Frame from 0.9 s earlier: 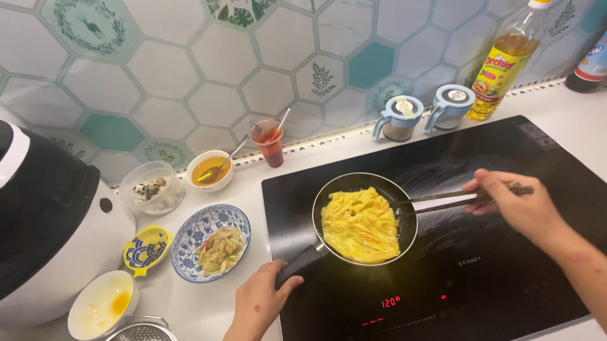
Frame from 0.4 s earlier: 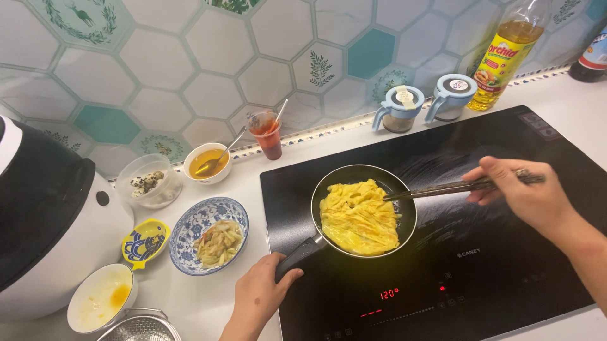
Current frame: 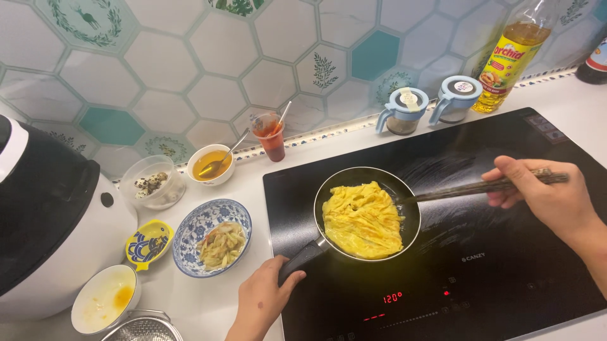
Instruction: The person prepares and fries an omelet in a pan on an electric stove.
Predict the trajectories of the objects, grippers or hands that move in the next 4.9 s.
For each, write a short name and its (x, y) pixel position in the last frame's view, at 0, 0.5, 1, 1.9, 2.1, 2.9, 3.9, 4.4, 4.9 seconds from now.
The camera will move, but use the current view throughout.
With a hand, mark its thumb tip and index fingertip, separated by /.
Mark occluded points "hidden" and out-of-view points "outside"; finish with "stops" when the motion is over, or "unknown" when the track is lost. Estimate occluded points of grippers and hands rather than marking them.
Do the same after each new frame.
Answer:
dark wooden chopsticks: (482, 189) (475, 208) (486, 209) (486, 207) (452, 206) (419, 207) (477, 202) (492, 199) (424, 230)
blue and white patterned bowl: (211, 239) (211, 239) (211, 239) (211, 239) (211, 239) (211, 239) (239, 227) (264, 228) (279, 228)
left hand: (302, 274)/(287, 264) (305, 274)/(291, 258) (452, 321)/(460, 288) (308, 291)/(294, 254) (297, 284)/(291, 259) (203, 276)/(212, 273) (221, 261)/(229, 244) (238, 257)/(248, 248) (252, 253)/(259, 248)
right hand: (502, 163)/(488, 175) (507, 187)/(491, 201) (524, 184)/(504, 200) (510, 188)/(497, 193) (489, 187)/(474, 201) (457, 187)/(437, 203) (501, 179)/(494, 192) (520, 171)/(514, 186) (462, 217)/(443, 224)

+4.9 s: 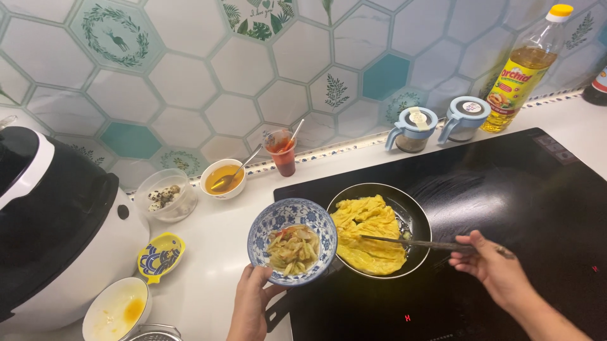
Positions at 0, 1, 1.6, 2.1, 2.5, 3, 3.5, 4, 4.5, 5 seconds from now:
dark wooden chopsticks: (436, 245) (457, 219) (482, 179) (479, 150) (439, 189) (444, 212) (482, 194) (466, 230) (443, 226) (479, 202)
blue and white patterned bowl: (292, 242) (283, 236) (291, 230) (309, 225) (352, 217) (344, 216) (335, 218) (295, 227) (300, 230) (307, 230)
large yellow omelet: (369, 236) (379, 221) (385, 188) (375, 166) (344, 207) (342, 226) (336, 226) (297, 236) (303, 238) (308, 238)
small torn omelet piece: hidden hidden (402, 242) (402, 242) (402, 242) (402, 242) (402, 242) (402, 242) (373, 227) (379, 202)
left hand: (266, 267)/(272, 262) (258, 263)/(265, 257) (264, 254)/(269, 254) (283, 246)/(285, 243) (321, 241)/(321, 234) (315, 244)/(311, 236) (307, 244)/(308, 238) (265, 251)/(275, 245) (270, 253)/(279, 249) (277, 248)/(283, 249)
right hand: (476, 234)/(456, 240) (516, 202)/(483, 217) (561, 156)/(516, 175) (570, 115)/(521, 143) (512, 156)/(473, 181) (509, 176)/(472, 200) (547, 153)/(515, 180) (496, 229)/(485, 220) (477, 211)/(457, 225) (547, 186)/(509, 202)

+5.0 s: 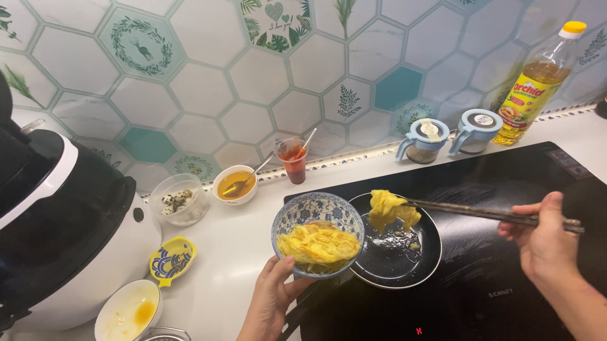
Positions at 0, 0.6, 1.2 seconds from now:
dark wooden chopsticks: (488, 213) (469, 220) (472, 232)
blue and white patterned bowl: (318, 235) (349, 225) (346, 231)
large yellow omelet: (318, 243) (360, 239) (353, 245)
small torn omelet piece: (391, 210) (335, 233) (326, 243)
left hand: (290, 252)/(294, 253) (325, 251)/(317, 243) (314, 249)/(317, 249)
right hand: (558, 199)/(519, 214) (550, 189)/(506, 216) (561, 201)/(526, 224)

